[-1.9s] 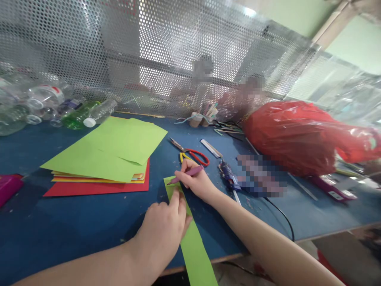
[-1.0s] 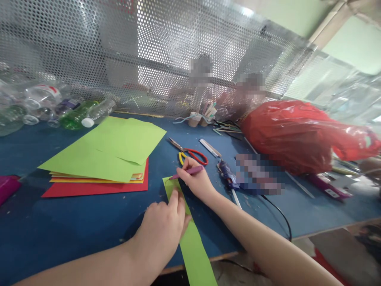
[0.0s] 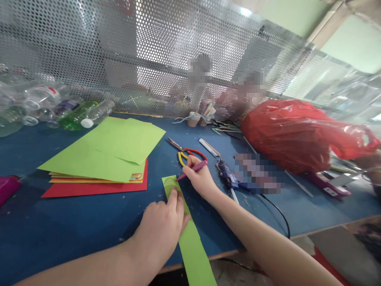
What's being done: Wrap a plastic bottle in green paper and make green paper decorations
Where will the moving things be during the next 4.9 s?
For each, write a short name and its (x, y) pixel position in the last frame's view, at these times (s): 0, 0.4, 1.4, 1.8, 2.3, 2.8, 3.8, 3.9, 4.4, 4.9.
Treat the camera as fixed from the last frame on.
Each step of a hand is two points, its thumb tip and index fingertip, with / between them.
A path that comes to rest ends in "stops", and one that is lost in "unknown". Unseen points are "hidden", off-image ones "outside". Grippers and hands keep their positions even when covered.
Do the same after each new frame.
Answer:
green paper strip: (189, 237) (188, 237) (181, 222) (181, 221) (172, 196) (190, 220) (184, 226) stops
purple pen: (193, 170) (196, 165) (201, 159) (203, 158) (207, 154) (195, 165) (190, 173) (187, 174) stops
left hand: (181, 210)/(180, 195) (182, 212)/(181, 193) (173, 224)/(185, 205) (171, 224)/(182, 211) (182, 194)/(182, 175) (180, 188)/(169, 187) (177, 209)/(177, 196) stops
right hand: (185, 167)/(192, 170) (188, 162)/(197, 167) (194, 151)/(200, 161) (193, 151)/(200, 161) (203, 141)/(196, 147) (181, 174)/(183, 166) (173, 167)/(182, 171) (171, 169)/(181, 172) (169, 170)/(179, 174) (168, 172)/(179, 175)

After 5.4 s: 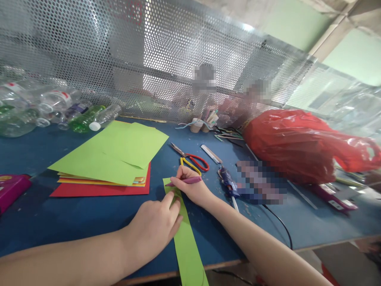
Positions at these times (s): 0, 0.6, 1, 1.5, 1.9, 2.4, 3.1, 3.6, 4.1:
purple pen: (186, 181) (189, 180) (194, 179) (197, 177) (208, 168) (198, 167) (188, 180) (187, 180) (213, 153)
left hand: (178, 212)/(179, 202) (177, 213)/(178, 201) (177, 213)/(179, 202) (178, 213)/(179, 202) (182, 215)/(177, 200) (162, 175)/(166, 168) (173, 189)/(172, 176) (171, 186)/(175, 183) (178, 188)/(169, 175)
right hand: (170, 178)/(180, 181) (176, 174)/(184, 179) (181, 174)/(188, 177) (184, 176)/(192, 178) (196, 157)/(203, 169) (198, 157)/(204, 167) (185, 166)/(195, 175) (184, 166)/(192, 176) (209, 151)/(205, 148)

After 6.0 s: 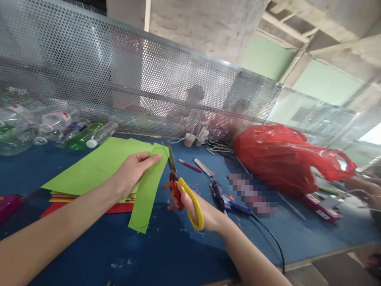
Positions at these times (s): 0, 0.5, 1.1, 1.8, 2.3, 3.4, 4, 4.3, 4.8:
green paper strip: (149, 188) (148, 189) (149, 189) (149, 189) (145, 187) (156, 174) (146, 149) (139, 150) (145, 157)
left hand: (164, 156)/(164, 160) (163, 159)/(163, 165) (163, 159)/(163, 165) (163, 159)/(165, 163) (162, 158)/(163, 163) (178, 181)/(179, 195) (154, 155)/(158, 162) (154, 151)/(153, 158) (162, 159)/(163, 162)
right hand: (180, 195)/(165, 190) (175, 199)/(164, 192) (177, 196)/(170, 200) (178, 196)/(173, 201) (180, 195)/(176, 201) (186, 192)/(182, 199) (186, 202)/(173, 203) (181, 206)/(169, 205) (180, 206)/(165, 196)

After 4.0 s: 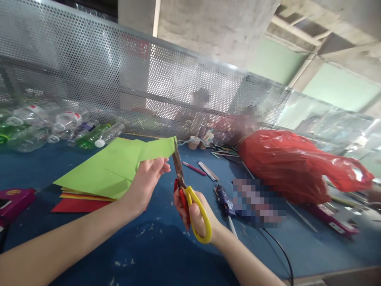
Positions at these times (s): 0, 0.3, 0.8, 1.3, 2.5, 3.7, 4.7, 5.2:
green paper strip: (152, 151) (147, 152) (151, 158) (152, 160) (149, 158) (147, 151) (141, 149) (141, 149)
left hand: (160, 156)/(163, 164) (160, 153)/(159, 159) (167, 161)/(168, 164) (168, 163)/(170, 166) (166, 160)/(168, 164) (162, 154)/(157, 162) (160, 153)/(156, 156) (157, 151)/(153, 156)
right hand: (191, 205)/(177, 205) (185, 209)/(173, 207) (185, 209)/(170, 197) (187, 207)/(171, 199) (189, 203)/(175, 202) (186, 204)/(177, 208) (179, 205)/(175, 211) (180, 206)/(175, 212)

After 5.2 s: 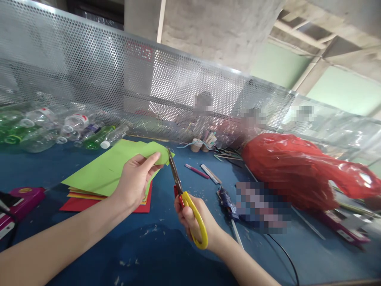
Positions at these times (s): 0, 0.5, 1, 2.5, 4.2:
green paper strip: (147, 151) (146, 148) (148, 149) (145, 151) (166, 175)
red and yellow scissors: (182, 195) (182, 195) (183, 195) (181, 194) (200, 180)
left hand: (162, 153)/(158, 158) (160, 153)/(161, 154) (163, 155)/(163, 156) (161, 155)/(160, 157) (178, 181)/(172, 193)
right hand: (184, 208)/(179, 214) (182, 208)/(178, 214) (184, 208)/(178, 212) (181, 205)/(180, 212) (179, 187)/(190, 186)

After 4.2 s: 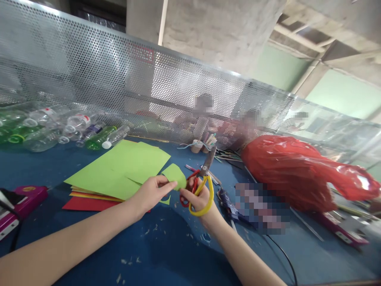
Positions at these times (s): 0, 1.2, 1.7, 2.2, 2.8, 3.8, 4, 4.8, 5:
green paper strip: (167, 175) (165, 173) (165, 173) (170, 163) (154, 158) (171, 183) (167, 193) (162, 197) (162, 193)
red and yellow scissors: (201, 180) (195, 181) (198, 179) (207, 178) (197, 184) (211, 180) (205, 183) (188, 193) (188, 192)
left hand: (179, 181)/(173, 193) (158, 156)/(155, 152) (156, 164)/(155, 147) (183, 197)/(175, 188) (171, 164)/(169, 168) (189, 185)/(188, 175) (181, 177)/(179, 183) (178, 165)/(176, 167) (177, 166)/(176, 167)
right hand: (179, 187)/(190, 186) (186, 188)/(182, 193) (181, 186)/(188, 188) (189, 180)/(195, 188) (193, 187)/(183, 191) (191, 185)/(190, 183) (194, 183)/(186, 183) (179, 200)/(176, 198) (178, 200)/(176, 199)

